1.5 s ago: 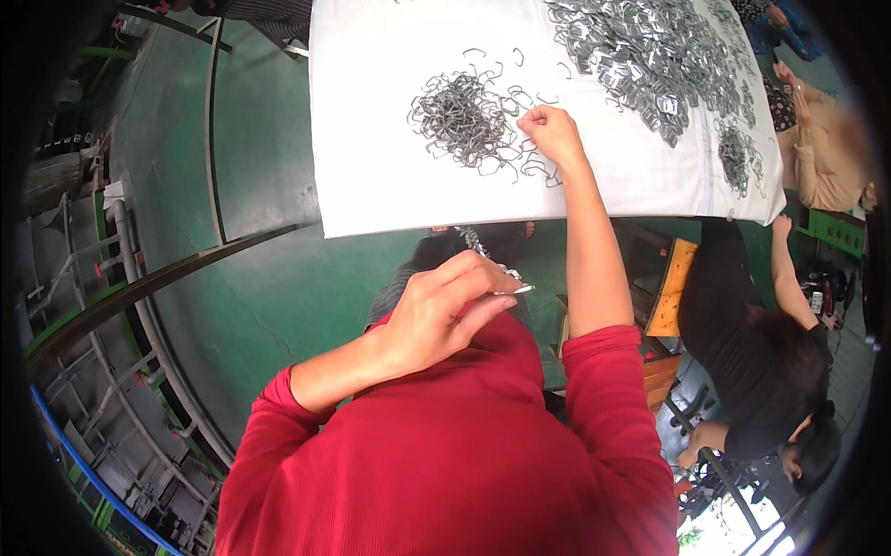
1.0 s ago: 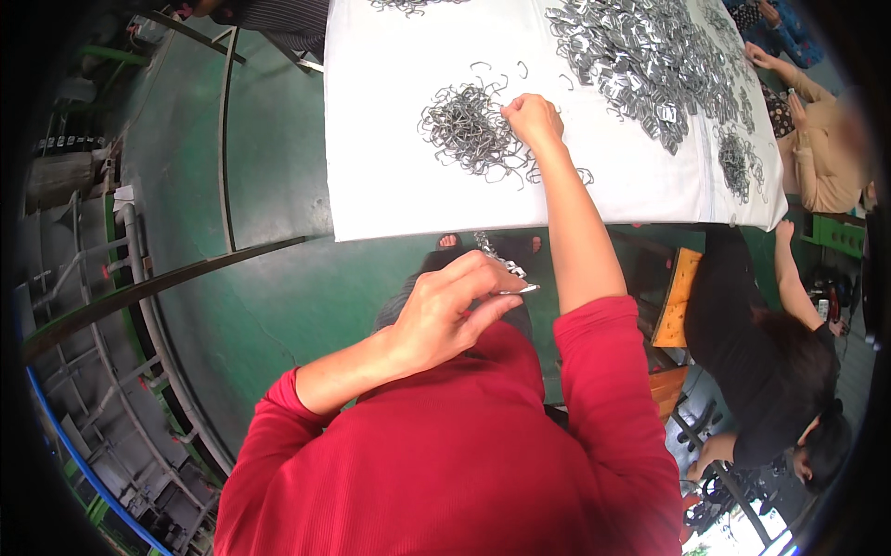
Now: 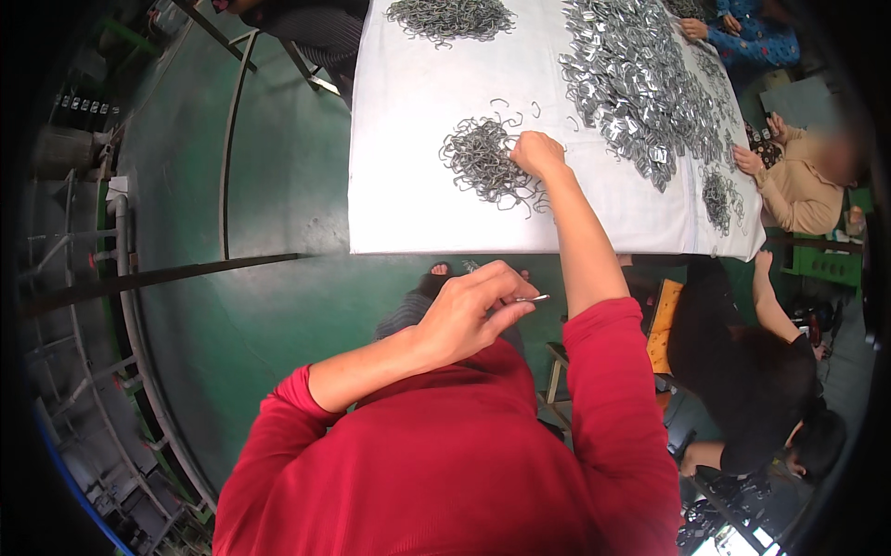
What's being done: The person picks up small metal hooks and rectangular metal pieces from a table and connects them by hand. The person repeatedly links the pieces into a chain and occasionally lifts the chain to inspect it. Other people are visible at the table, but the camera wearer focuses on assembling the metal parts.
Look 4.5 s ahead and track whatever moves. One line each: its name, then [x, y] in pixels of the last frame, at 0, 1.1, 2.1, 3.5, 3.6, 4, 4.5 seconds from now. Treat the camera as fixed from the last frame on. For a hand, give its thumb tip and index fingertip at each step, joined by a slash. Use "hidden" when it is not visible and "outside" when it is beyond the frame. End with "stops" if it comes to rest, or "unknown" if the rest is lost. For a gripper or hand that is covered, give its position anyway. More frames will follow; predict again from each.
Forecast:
long chain of metal buckles and hooks: [521, 296] [516, 286] [552, 304] outside outside outside outside
left hand: [526, 308]/[529, 296] [520, 298]/[522, 286] [552, 310]/[563, 300] [641, 533]/[655, 541] [647, 528]/[657, 537] [670, 490]/[670, 497] [673, 467]/[672, 472]
right hand: [518, 154]/[522, 150] [528, 154]/[529, 150] [570, 166]/[577, 158] outside outside outside unknown

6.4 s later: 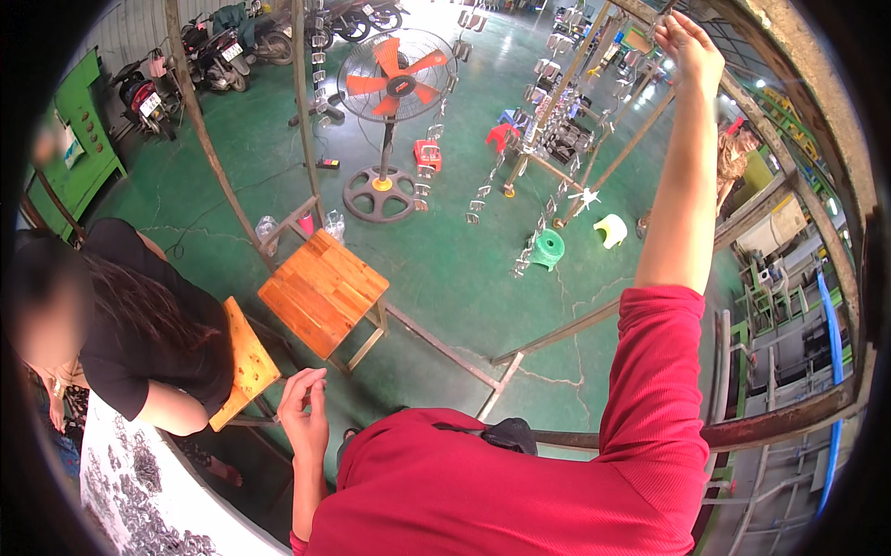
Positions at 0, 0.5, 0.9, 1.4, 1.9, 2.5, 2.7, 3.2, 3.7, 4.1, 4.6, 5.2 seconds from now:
long chain of metal buckles and hooks: [590, 156] [550, 169] [574, 143] [579, 157] [574, 149] [579, 147] [576, 150] [558, 164] [570, 139] [584, 161] [571, 152] [576, 142]
left hand: [317, 383]/[322, 373] [320, 380]/[324, 370] [335, 373]/[339, 363] [352, 364]/[354, 353] [361, 358]/[364, 348] [350, 362]/[352, 352] [351, 365]/[353, 355] [348, 371]/[351, 361] [351, 369]/[354, 361] [353, 366]/[357, 358] [350, 370]/[353, 362] [352, 376]/[354, 367]
right hand: [670, 20]/[672, 16] [647, 17]/[640, 13] [617, 1]/outside [662, 29]/[655, 25] [667, 15]/[659, 14] outside outside outside [639, 31]/[634, 29] [664, 40]/[660, 39] [678, 23]/[673, 23] [660, 18]/[656, 17]

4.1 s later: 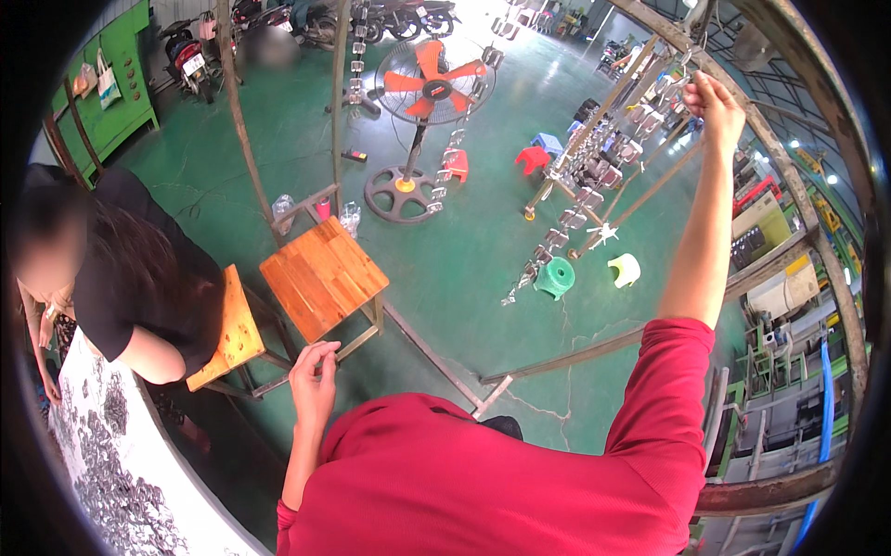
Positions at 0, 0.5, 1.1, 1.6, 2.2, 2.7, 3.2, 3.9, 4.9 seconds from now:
long chain of metal buckles and hooks: [599, 186] [586, 176] [593, 167] [594, 171] [581, 169] [554, 210] [554, 210] [554, 210] hidden
short chain of metal buckles and hooks: hidden hidden hidden hidden hidden hidden [489, 285] [494, 279] [253, 498]
left hand: [330, 354]/[335, 347] [327, 357]/[331, 350] [328, 364]/[332, 355] [334, 367]/[340, 358] [322, 371]/[327, 363] [322, 390]/[327, 380] [330, 415]/[335, 407] [326, 421]/[329, 411] [240, 507]/[237, 501]
right hand: [698, 73]/[694, 72] [713, 57]/[709, 57] [696, 50]/[693, 50] [703, 42]/[701, 46] [697, 44]/[694, 51] [615, 235]/[610, 237] [489, 298]/[495, 279] [492, 271]/[489, 274] [258, 494]/[262, 497]

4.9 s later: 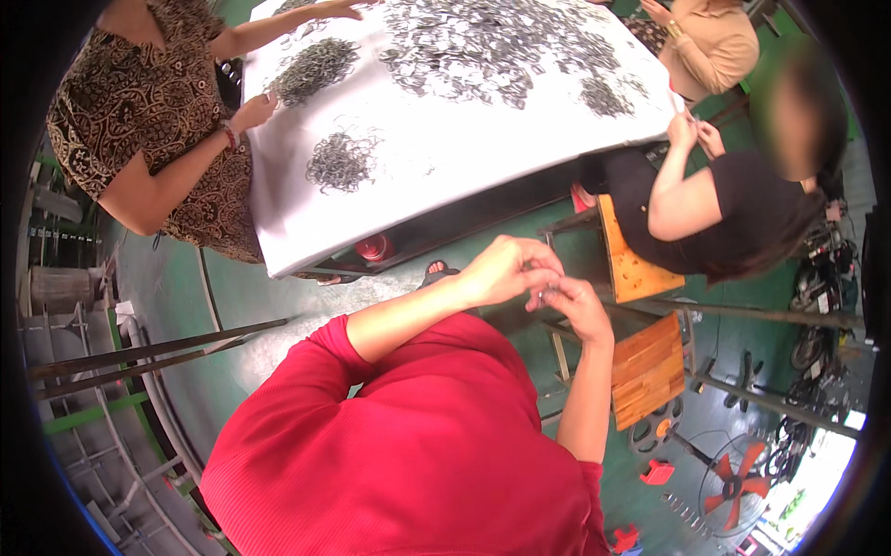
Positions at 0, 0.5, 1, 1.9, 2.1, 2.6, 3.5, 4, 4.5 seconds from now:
short chain of metal buckles and hooks: [546, 289] [437, 133] [453, 131] [442, 118] [423, 128] [378, 143] [413, 117] [463, 95] [459, 121]
left hand: [551, 277]/[556, 273] [432, 121]/[435, 116] [456, 114]/[459, 115] [434, 108]/[431, 108] [416, 120]/[412, 121] [367, 144]/[364, 142] [404, 124]/[404, 118] [445, 89]/[441, 86] [429, 97]/[426, 96]
right hand: [543, 293]/[533, 290] [441, 142]/[454, 127] [460, 135]/[463, 128] [449, 126]/[449, 123] [429, 134]/[429, 130] [398, 140]/[396, 136] [428, 108]/[435, 104] [479, 94]/[487, 91] [469, 117]/[476, 114]

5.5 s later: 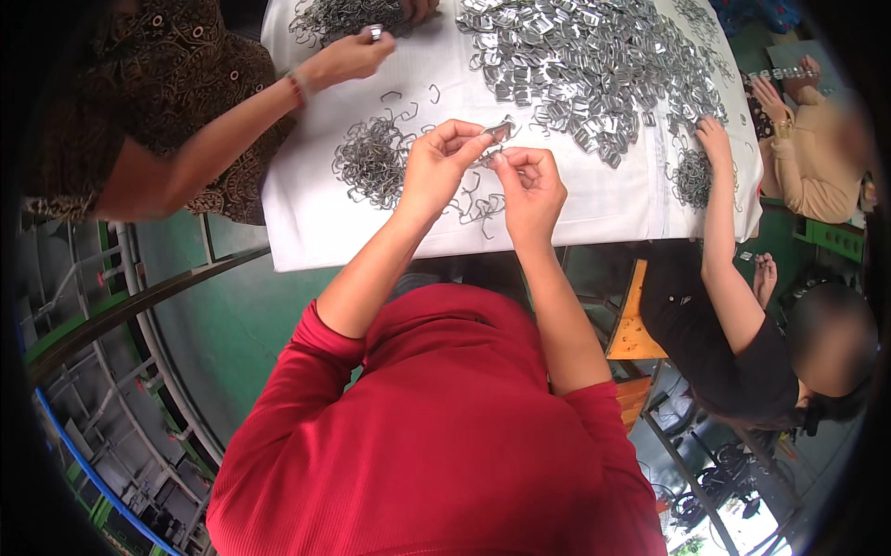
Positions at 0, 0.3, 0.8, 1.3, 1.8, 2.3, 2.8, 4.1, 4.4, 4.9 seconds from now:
short chain of metal buckles and hooks: [493, 146] [497, 139] [461, 124] [450, 133] [464, 143] [465, 146] [477, 150] [542, 164] [551, 165] [518, 154]
rectangular metal buckle: [498, 132] [502, 129] [458, 121] [448, 132] [460, 143] [453, 151] [477, 148] hidden hidden hidden
small curved metal hook: hidden hidden hidden hidden hidden [524, 151] [502, 157] [568, 158] [580, 157] [537, 145]
rectangular metal buckle: hidden hidden hidden hidden hidden hidden hidden hidden [486, 140] [525, 124]
left hand: [489, 140]/[489, 138] [489, 141]/[490, 139] [450, 128]/[449, 123] [437, 140]/[436, 136] [449, 150]/[448, 145] [443, 159]/[442, 153] [465, 162]/[464, 153] [519, 158]/[523, 145] [488, 142]/[487, 132] [513, 120]/[517, 114]
right hand: [500, 158]/[512, 161] [493, 154]/[505, 155] [541, 138]/[534, 133] [511, 132]/[518, 130] [507, 128]/[513, 130] [533, 133]/[533, 130] [500, 165]/[508, 162] [565, 171]/[589, 173] [577, 170]/[603, 173] [535, 156]/[556, 154]

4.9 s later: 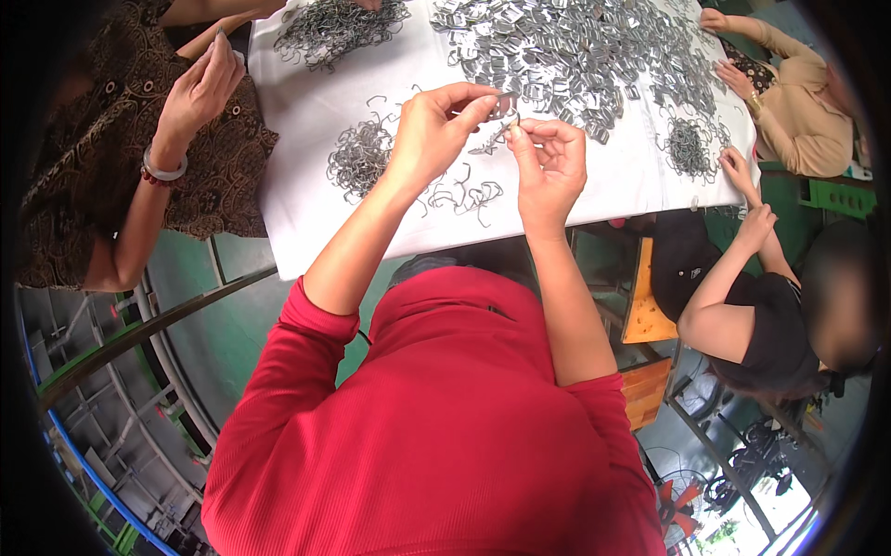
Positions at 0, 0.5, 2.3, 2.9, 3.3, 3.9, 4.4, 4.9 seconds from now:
short chain of metal buckles and hooks: [498, 133] [475, 120] hidden hidden [576, 121] [438, 90] [435, 96] [480, 93]
rectangular metal buckle: [503, 104] [483, 95] hidden hidden [585, 94] [443, 63] [433, 64] [489, 76]
left hand: [490, 102]/[493, 97] [464, 98]/[471, 88] [501, 77]/[506, 77] [574, 68]/[580, 57] [571, 98]/[579, 79] [426, 71]/[432, 56] [420, 77]/[421, 56] [476, 89]/[478, 70]
right hand: [516, 133]/[536, 128] [488, 131]/[504, 115] [601, 126]/[612, 129] [598, 110]/[609, 118] [585, 124]/[597, 129] [487, 217]/[483, 207] [485, 181]/[485, 179] [521, 131]/[524, 125]

